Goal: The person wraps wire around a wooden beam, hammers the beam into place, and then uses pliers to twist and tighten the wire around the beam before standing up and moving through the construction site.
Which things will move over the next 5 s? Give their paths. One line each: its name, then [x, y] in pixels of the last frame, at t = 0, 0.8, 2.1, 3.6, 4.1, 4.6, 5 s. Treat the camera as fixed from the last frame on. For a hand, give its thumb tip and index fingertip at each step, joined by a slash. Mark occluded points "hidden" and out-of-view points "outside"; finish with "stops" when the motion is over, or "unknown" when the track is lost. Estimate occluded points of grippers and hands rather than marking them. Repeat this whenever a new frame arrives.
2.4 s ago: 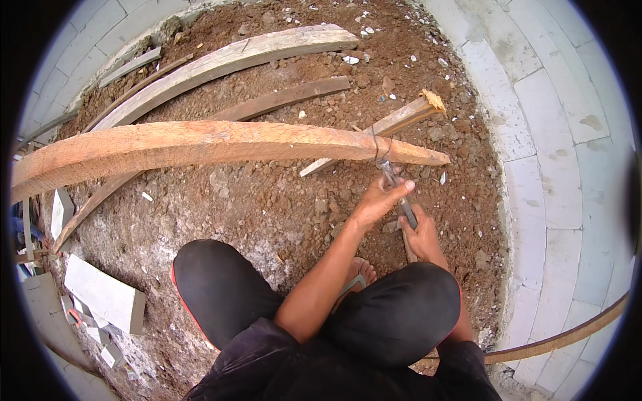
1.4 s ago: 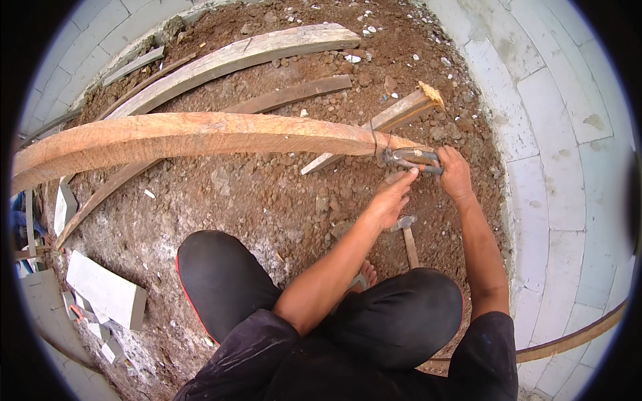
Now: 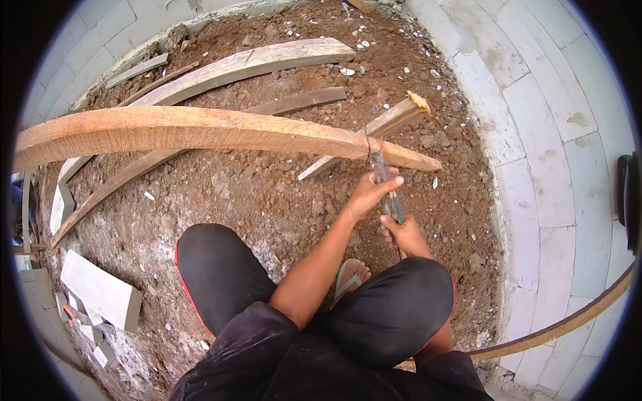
metal pliers with dark handles: [386, 186] [397, 166] [381, 181] [391, 211] [383, 240] [369, 246] [361, 254]
left hand: [401, 178]/[395, 171] [401, 151]/[405, 158] [380, 162]/[383, 175] [393, 197]/[390, 199] [372, 178]/[376, 184] [373, 173]/[376, 173] [425, 196]/[425, 191]
right hand: [385, 215]/[387, 226] [415, 177]/[418, 169] [385, 210]/[396, 203] [408, 233]/[405, 226] [413, 272]/[409, 268] [400, 268]/[400, 263] [467, 233]/[469, 228]

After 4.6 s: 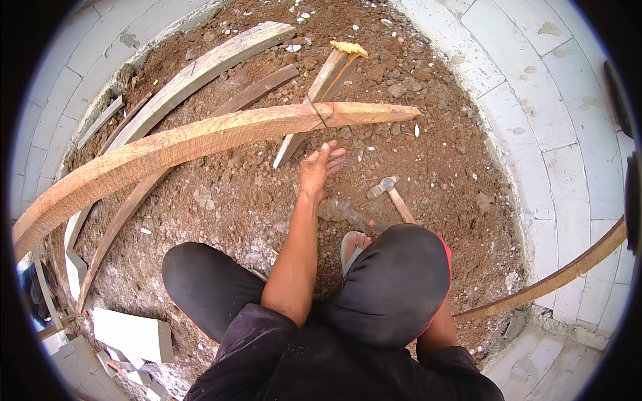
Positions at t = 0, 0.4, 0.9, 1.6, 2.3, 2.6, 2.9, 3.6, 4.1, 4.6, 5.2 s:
metal pliers with dark handles: [361, 221] [354, 232] stops
length of thin dark tie wire: hidden [426, 164] [385, 161] [337, 176] [351, 169] [321, 181] [331, 177] [345, 112] [350, 87] [339, 119] [340, 112]
left hand: [329, 146]/[336, 145] [389, 154]/[390, 149] [363, 117]/[388, 118] [219, 98]/[254, 139] [221, 101]/[260, 137] [199, 116]/[246, 155] [201, 148]/[256, 174] [332, 171]/[331, 174] [254, 106]/[241, 88] [293, 137]/[299, 146] [290, 143]/[301, 163]
right hand: [390, 239]/[390, 233] [452, 184]/[455, 176] [394, 190]/[387, 188] [400, 194]/[392, 200] [390, 188]/[380, 200] [366, 205]/[362, 216] [377, 198]/[368, 204] [461, 172]/[458, 162] [353, 96]/[346, 93] [370, 106]/[362, 113] [363, 124]/[351, 131]

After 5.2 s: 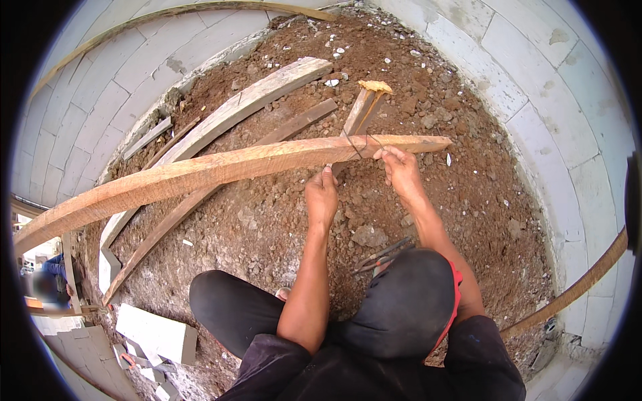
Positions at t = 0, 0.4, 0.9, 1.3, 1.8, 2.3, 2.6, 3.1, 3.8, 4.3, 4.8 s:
metal pliers with dark handles: [383, 256] [383, 256] [383, 256] [390, 244] [379, 226] [264, 183] [38, 113] hidden hidden [113, 17] outside
length of thin dark tie wire: [367, 143] [375, 140] hidden hidden hidden hidden hidden hidden hidden [87, 29] hidden
left hand: [327, 169]/[336, 185] [312, 169]/[321, 173] [359, 199]/[358, 207] [383, 251]/[375, 239] [373, 227]/[365, 225] [229, 131]/[227, 153] unknown
right hand: [385, 153]/[377, 159] [413, 128]/[405, 127] [442, 207]/[437, 210] [427, 226]/[422, 228] [436, 203]/[429, 209] [479, 55]/[472, 88] unknown

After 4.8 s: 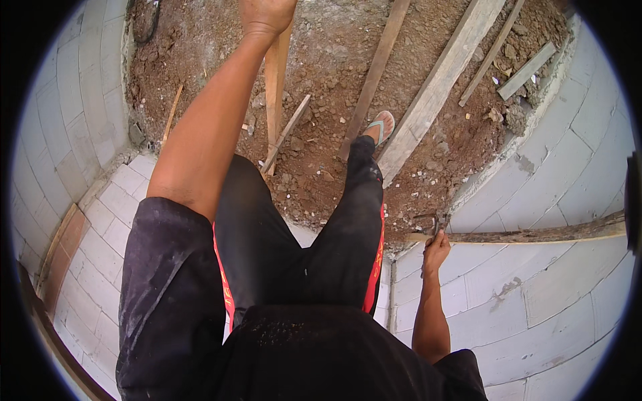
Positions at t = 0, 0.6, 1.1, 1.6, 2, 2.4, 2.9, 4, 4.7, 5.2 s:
metal pliers with dark handles: [435, 225] [403, 211] [368, 189] [326, 113] [331, 115] [338, 154] stops
length of thin dark tie wire: hidden hidden hidden hidden hidden hidden hidden [291, 171] [298, 179] [301, 184]
left hand: outside [251, 33]/[235, 24] [276, 200]/[275, 193] [294, 155]/[300, 152] [282, 180]/[288, 163] [287, 187]/[293, 170] [288, 188]/[292, 180] [285, 182]/[281, 179] [293, 188]/[299, 186] [300, 195]/[306, 193]
right hand: [443, 229]/[434, 239] [408, 220]/[402, 232] [366, 194]/[363, 199] [327, 106]/[330, 110] [338, 106]/[340, 103] [331, 138]/[335, 135] [335, 147]/[337, 142] [294, 159]/[290, 159] [302, 169]/[303, 169] [302, 175]/[305, 174]

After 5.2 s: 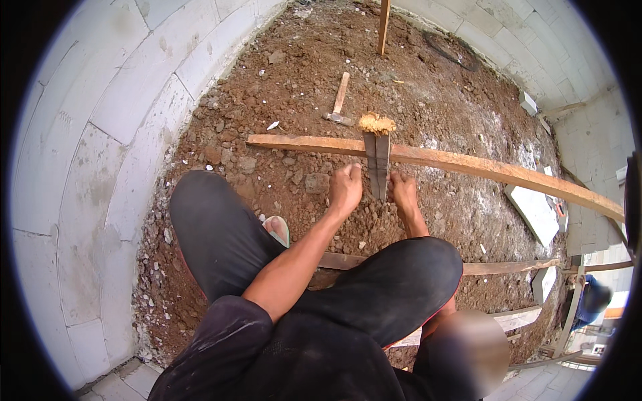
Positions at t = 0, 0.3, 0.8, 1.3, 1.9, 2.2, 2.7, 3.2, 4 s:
length of thin dark tie wire: [377, 168] [380, 171] [381, 176] [377, 177] [380, 175] [383, 172] [387, 167] [390, 165] [386, 160]
left hand: [354, 163]/[357, 178] [372, 171]/[375, 185] [378, 167]/[380, 182] [375, 162]/[377, 178] [391, 155]/[398, 167] [396, 158]/[400, 169] [402, 165]/[401, 165] [406, 160]/[408, 164] [415, 155]/[417, 161]
right hand: [393, 171]/[388, 178] [385, 171]/[380, 181] [404, 173]/[398, 172] [400, 183]/[395, 186] [393, 179]/[385, 186] [405, 177]/[399, 178] [419, 177]/[419, 169] [423, 169]/[419, 163] [401, 172]/[402, 165]

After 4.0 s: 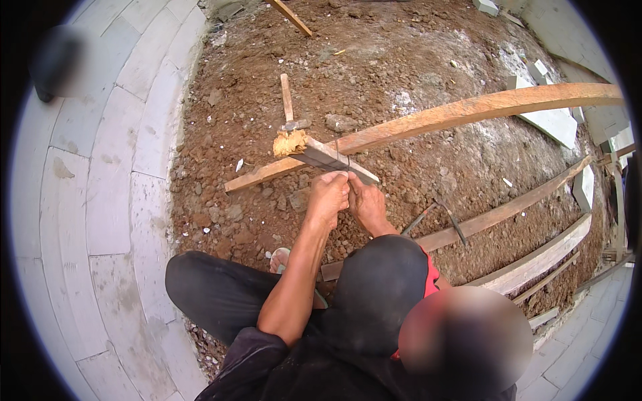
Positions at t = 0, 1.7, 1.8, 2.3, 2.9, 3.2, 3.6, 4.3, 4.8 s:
metal pliers with dark handles: [437, 216] [437, 216] [437, 216] [474, 236] [574, 299] [547, 336] [529, 326] [376, 197] [374, 195]
length of thin dark tie wire: [347, 166] [350, 170] [350, 170] [350, 170] [350, 170] [350, 170] [350, 170] [341, 178] [343, 178]
left hand: [348, 174]/[356, 177] [378, 212]/[373, 219] [394, 216]/[390, 225] [365, 245]/[360, 246] [348, 260]/[346, 260] [349, 257]/[348, 255] [337, 226]/[344, 227] [324, 202]/[333, 206] [339, 203]/[336, 212]
right hand: [351, 190]/[349, 182] [425, 274]/[426, 260] [486, 254]/[500, 241] [450, 237]/[455, 236] [537, 342]/[539, 339] [519, 372]/[511, 359] [517, 359]/[502, 337] [367, 232]/[366, 223] [362, 231]/[362, 221]

